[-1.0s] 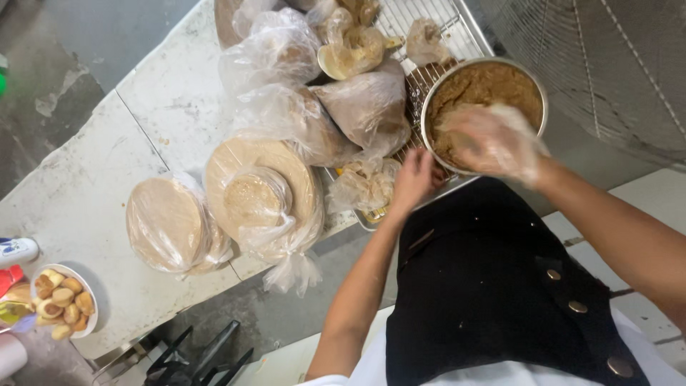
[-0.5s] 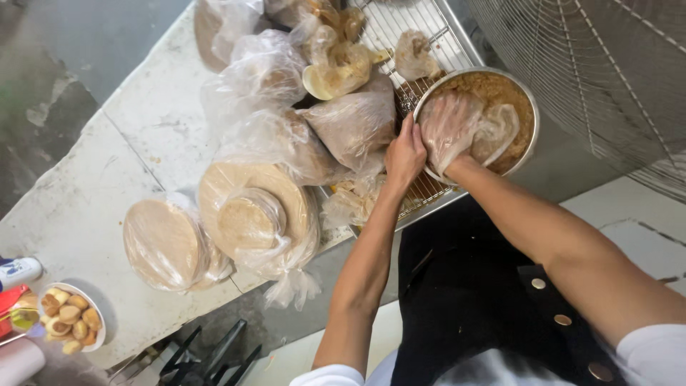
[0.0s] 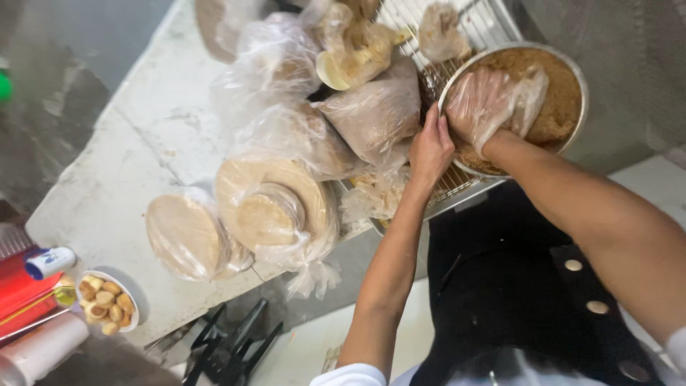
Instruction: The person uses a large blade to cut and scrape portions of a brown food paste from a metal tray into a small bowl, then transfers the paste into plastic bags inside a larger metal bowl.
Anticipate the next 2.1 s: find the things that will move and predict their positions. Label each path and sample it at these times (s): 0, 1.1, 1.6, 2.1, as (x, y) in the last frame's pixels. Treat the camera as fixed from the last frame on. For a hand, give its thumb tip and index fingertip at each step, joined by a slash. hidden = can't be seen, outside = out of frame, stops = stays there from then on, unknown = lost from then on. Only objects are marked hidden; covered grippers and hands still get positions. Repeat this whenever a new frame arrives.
metal bowl of brown paste: (512, 110) (469, 179) (409, 205) (433, 202)
paste-smeared clear plastic bag: (528, 99) (596, 188) (563, 188) (564, 197)
left hand: (444, 119)/(439, 101) (428, 212)/(415, 186) (400, 237)/(395, 202) (401, 242)/(385, 204)
right hand: (456, 97)/(473, 82) (631, 182)/(639, 148) (582, 172)/(591, 130) (573, 189)/(586, 144)

